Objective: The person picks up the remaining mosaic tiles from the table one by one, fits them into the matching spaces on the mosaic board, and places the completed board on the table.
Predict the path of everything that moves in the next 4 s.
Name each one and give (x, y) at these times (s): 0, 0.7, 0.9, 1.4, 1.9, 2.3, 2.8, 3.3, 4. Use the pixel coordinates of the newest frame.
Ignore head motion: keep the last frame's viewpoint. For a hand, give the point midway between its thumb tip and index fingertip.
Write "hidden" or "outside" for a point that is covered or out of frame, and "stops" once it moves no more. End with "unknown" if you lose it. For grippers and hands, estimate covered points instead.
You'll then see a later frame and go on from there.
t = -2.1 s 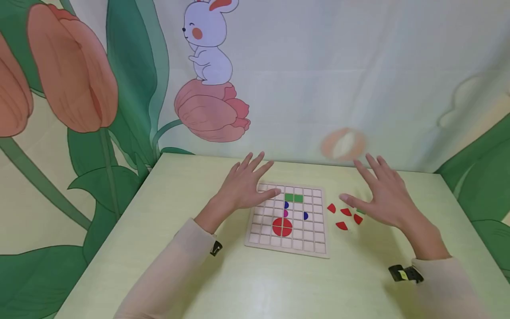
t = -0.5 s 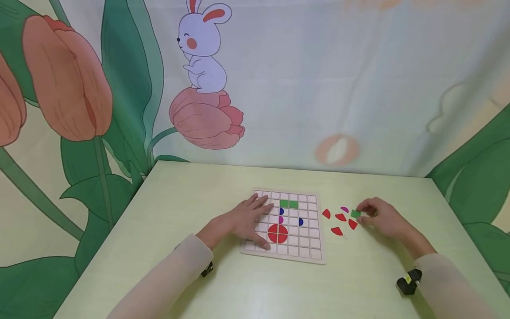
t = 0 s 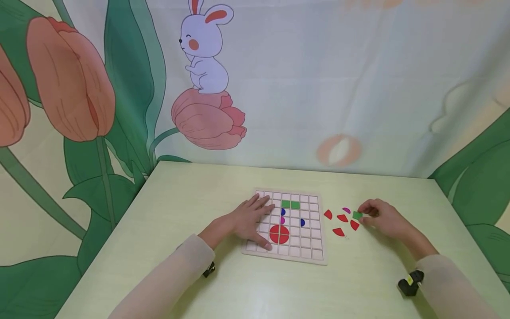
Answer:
green square tile: (357, 215) (357, 215) (358, 215) (358, 215) (358, 212) (333, 203) (305, 201) (304, 206) (304, 207)
right hand: (350, 211) (350, 211) (350, 211) (350, 210) (350, 206) (329, 199) (304, 196) (302, 199) (301, 198)

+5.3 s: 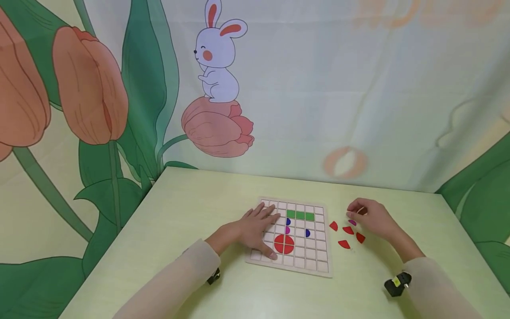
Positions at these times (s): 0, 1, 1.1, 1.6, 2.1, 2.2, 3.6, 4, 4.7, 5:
magenta semicircle tile: (352, 222) (354, 222) (354, 222) (357, 220) (359, 220) (358, 220) (316, 217) (311, 222) (308, 225) (308, 225)
right hand: (339, 209) (344, 218) (343, 217) (346, 214) (349, 213) (348, 213) (311, 211) (307, 215) (304, 218) (304, 218)

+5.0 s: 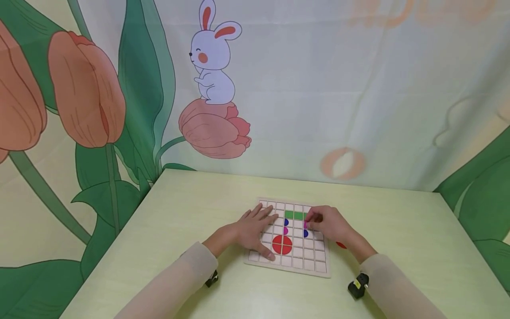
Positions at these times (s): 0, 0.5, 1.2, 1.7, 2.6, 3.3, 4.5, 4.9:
right hand: (302, 219) (301, 219) (300, 222) (300, 222) (326, 216) (323, 222) stops

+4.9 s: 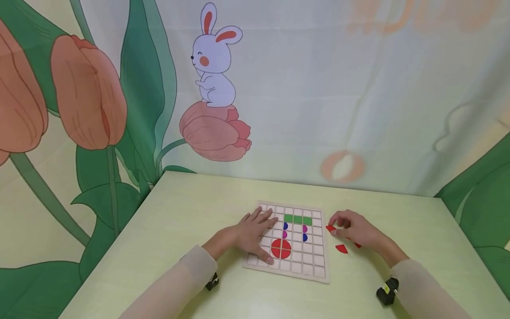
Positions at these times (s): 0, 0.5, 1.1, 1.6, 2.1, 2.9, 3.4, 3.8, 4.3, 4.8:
red quarter-circle tile: (330, 228) (331, 229) (332, 227) (332, 227) (332, 227) (331, 226) (313, 230) (303, 238) (299, 245) (299, 247)
right hand: (323, 223) (324, 223) (326, 222) (325, 222) (326, 222) (324, 218) (311, 222) (301, 229) (295, 234) (295, 236)

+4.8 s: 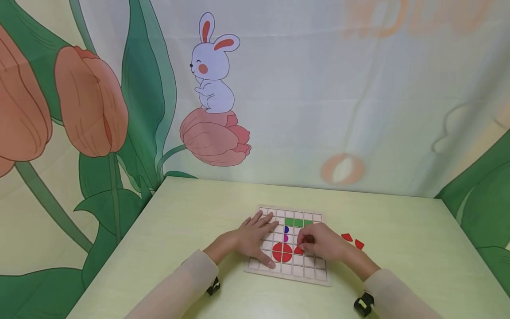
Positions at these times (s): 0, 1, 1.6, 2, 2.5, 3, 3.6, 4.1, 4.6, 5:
right hand: (295, 240) (309, 229) (333, 226) (343, 228) (346, 232) (343, 231) (342, 230) (338, 228) stops

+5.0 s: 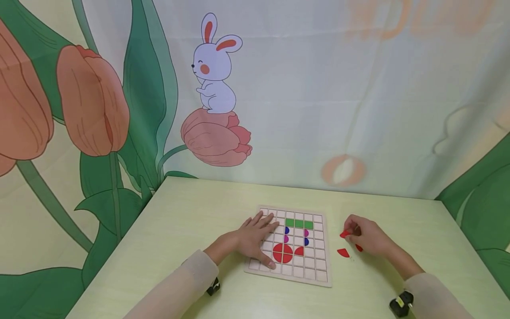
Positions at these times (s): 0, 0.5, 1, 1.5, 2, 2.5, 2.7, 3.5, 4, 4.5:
red quarter-circle tile: (344, 234) (343, 231) (327, 236) (311, 249) (309, 252) stops
right hand: (337, 229) (337, 227) (321, 229) (307, 238) (303, 241) (303, 242) (303, 242) (331, 226) (337, 242) (337, 245)

